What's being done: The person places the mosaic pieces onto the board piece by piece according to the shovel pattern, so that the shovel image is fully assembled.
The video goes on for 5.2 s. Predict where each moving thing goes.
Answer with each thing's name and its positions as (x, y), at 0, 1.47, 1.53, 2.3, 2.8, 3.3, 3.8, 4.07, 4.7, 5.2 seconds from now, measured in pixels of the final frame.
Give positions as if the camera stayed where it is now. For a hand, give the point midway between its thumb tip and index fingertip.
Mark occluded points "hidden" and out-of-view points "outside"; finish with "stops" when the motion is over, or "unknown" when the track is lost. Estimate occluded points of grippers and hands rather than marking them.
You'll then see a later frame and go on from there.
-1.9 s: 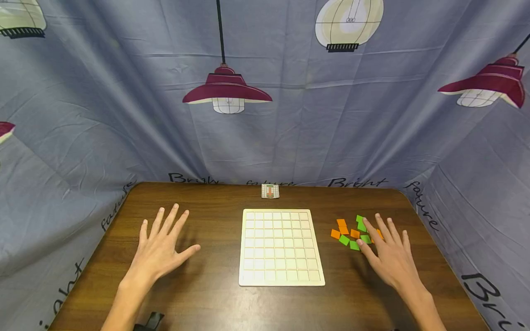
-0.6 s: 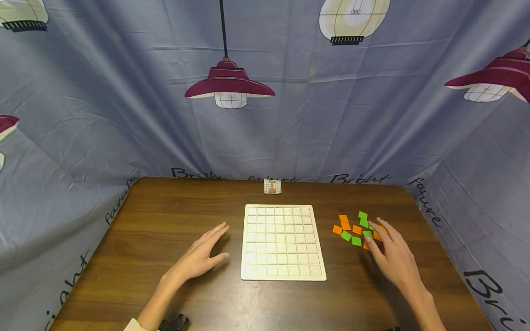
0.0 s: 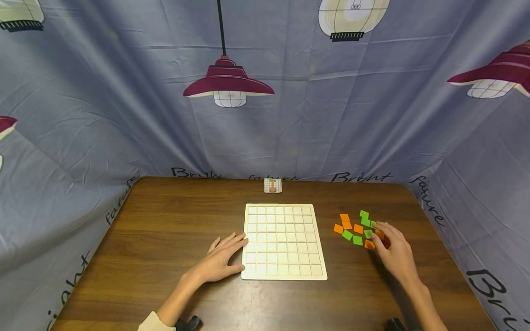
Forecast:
green square mosaic tile: (373, 224) (373, 224) (373, 224) (375, 224) (370, 222) (339, 215) (314, 208) (304, 207) (291, 209) (289, 210)
right hand: (379, 231) (382, 227) (382, 227) (381, 226) (376, 222) (343, 215) (318, 209) (307, 208) (294, 209) (292, 210)

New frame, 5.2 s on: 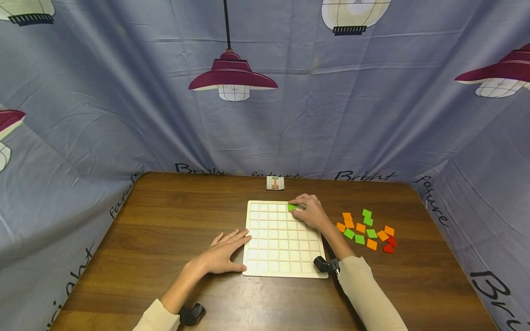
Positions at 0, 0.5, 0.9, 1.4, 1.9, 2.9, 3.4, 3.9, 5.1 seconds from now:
green square mosaic tile: (367, 213) (367, 213) (367, 213) (367, 213) (367, 213) (367, 213) (367, 213) (366, 213) (330, 205)
right hand: (294, 208) (294, 208) (294, 208) (294, 207) (311, 200) (372, 206) (372, 211) (371, 212) (334, 204)

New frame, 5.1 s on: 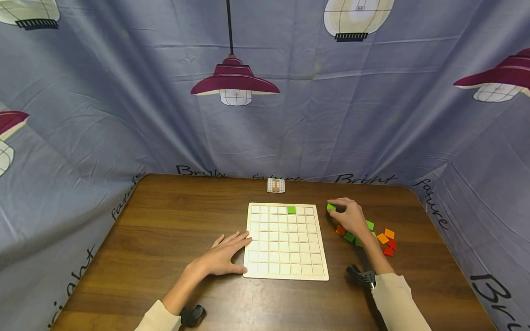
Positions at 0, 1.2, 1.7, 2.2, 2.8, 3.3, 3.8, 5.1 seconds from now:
green square mosaic tile: (331, 208) (287, 206) (283, 209) stops
right hand: (335, 206) (289, 206) (284, 210) (284, 210) (284, 210) (284, 210) (288, 207) (374, 219)

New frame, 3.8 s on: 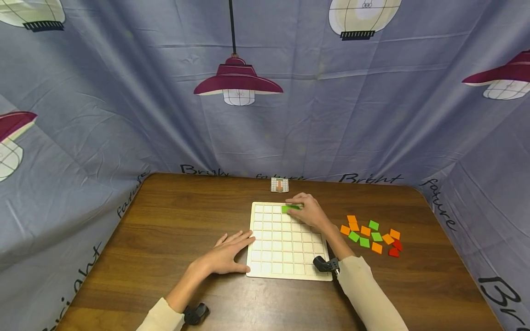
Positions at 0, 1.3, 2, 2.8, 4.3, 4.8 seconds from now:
green square mosaic tile: (373, 225) (373, 225) (373, 225) (374, 224) (353, 212) (315, 206)
right hand: (292, 207) (379, 220) (381, 226) (383, 226) (361, 214) (322, 207)

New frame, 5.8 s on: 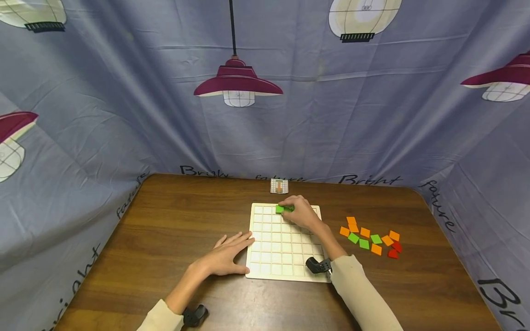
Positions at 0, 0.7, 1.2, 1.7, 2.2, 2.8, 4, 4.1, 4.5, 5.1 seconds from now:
right hand: (285, 210) (282, 211) (281, 211) (281, 211) (291, 207) (325, 204) (402, 235) stops

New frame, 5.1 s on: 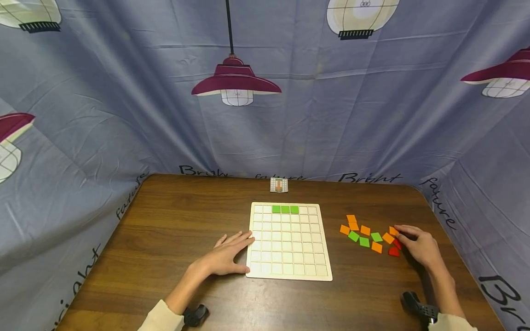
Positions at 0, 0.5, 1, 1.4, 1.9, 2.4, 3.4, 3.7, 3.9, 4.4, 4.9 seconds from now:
orange square mosaic tile: (393, 231) (393, 232) (385, 225) (351, 214) (310, 210) (291, 216) (285, 218) stops
right hand: (402, 232) (401, 234) (392, 226) (358, 216) (317, 211) (295, 216) (290, 219) (289, 219) (292, 216) (324, 215) (357, 217)

